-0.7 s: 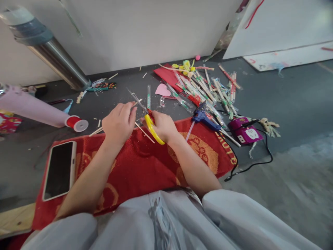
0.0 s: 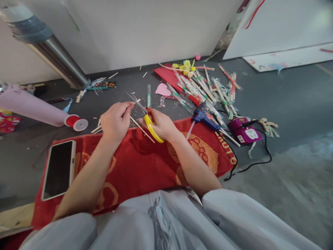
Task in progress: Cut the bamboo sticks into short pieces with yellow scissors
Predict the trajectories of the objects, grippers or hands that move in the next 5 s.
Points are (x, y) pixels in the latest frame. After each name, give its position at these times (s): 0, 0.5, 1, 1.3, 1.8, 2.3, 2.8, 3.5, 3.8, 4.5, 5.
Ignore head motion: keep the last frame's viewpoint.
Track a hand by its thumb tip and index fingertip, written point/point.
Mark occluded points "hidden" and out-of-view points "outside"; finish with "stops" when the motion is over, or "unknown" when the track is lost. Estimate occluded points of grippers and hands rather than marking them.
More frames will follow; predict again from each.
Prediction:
right hand: (138, 121)/(147, 119) (136, 122)/(145, 112) (136, 122)/(146, 113) stops

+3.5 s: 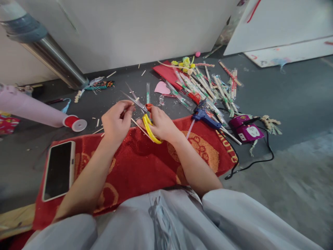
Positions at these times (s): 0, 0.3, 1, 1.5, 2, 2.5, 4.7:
left hand: (133, 107)/(134, 105) (132, 107)/(135, 108) (131, 108)/(134, 107) (131, 108)/(134, 108) (133, 108)/(136, 111) (131, 108)/(135, 109) (161, 139)/(148, 106)

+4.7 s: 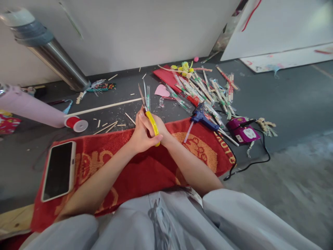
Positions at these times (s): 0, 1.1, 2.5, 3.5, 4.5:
long bamboo stick: hidden (120, 114) (120, 117) (119, 118) (105, 110)
left hand: (161, 139)/(149, 107) (137, 113)/(136, 105) (133, 108)/(134, 117) (134, 109)/(134, 111) (163, 141)/(151, 108)

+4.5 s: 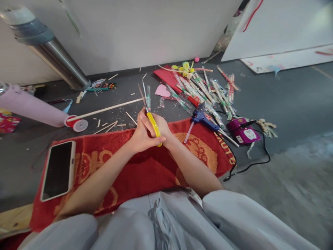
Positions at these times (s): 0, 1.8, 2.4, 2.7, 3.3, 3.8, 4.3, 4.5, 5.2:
long bamboo stick: (105, 110) (106, 107) (119, 117) (119, 118) (121, 115) (121, 115) (121, 116) (121, 116) (118, 120)
right hand: (139, 115)/(142, 123) (140, 113)/(145, 121) (138, 118)/(148, 114) (136, 122)/(146, 113) (135, 126)/(145, 114) (136, 126)/(146, 117) (137, 120)/(147, 116) (137, 121)/(147, 119) (133, 123)/(146, 120)

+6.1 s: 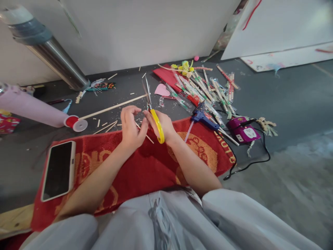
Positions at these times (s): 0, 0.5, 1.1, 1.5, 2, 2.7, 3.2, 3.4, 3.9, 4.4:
yellow-handled scissors: (152, 111) (150, 112) (151, 112) (150, 111) (151, 111) (146, 117) stops
long bamboo stick: (112, 108) (108, 109) (108, 108) (107, 108) (117, 109) (115, 117) (115, 117) (116, 117) (118, 118) (119, 119)
left hand: (145, 120)/(141, 111) (157, 135)/(151, 108) (157, 134)/(151, 108) (156, 133)/(151, 108) (136, 116)/(142, 111) (132, 110)/(134, 109) (132, 108)/(133, 109) (131, 107)/(133, 109) (133, 108)/(135, 109) (133, 110)/(135, 109)
right hand: (143, 111)/(147, 122) (141, 114)/(145, 124) (141, 112)/(145, 124) (141, 112)/(145, 123) (142, 112)/(150, 120) (136, 121)/(149, 123) (135, 122)/(148, 120) (134, 123)/(147, 115) (134, 122)/(148, 120) (136, 120)/(147, 115)

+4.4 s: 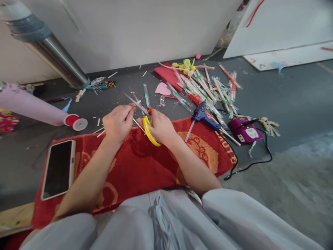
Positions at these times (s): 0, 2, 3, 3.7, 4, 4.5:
long bamboo stick: (119, 118) (102, 113) (105, 109) (119, 117) stops
left hand: (134, 109)/(135, 109) (161, 137)/(154, 109) (154, 131)/(148, 106) (138, 110)/(137, 107) (134, 109)/(133, 112) (133, 108)/(132, 112)
right hand: (136, 119)/(148, 115) (137, 116)/(144, 120) (141, 112)/(146, 120) (139, 117)/(151, 117) (137, 120)/(149, 119) (136, 121)/(149, 118)

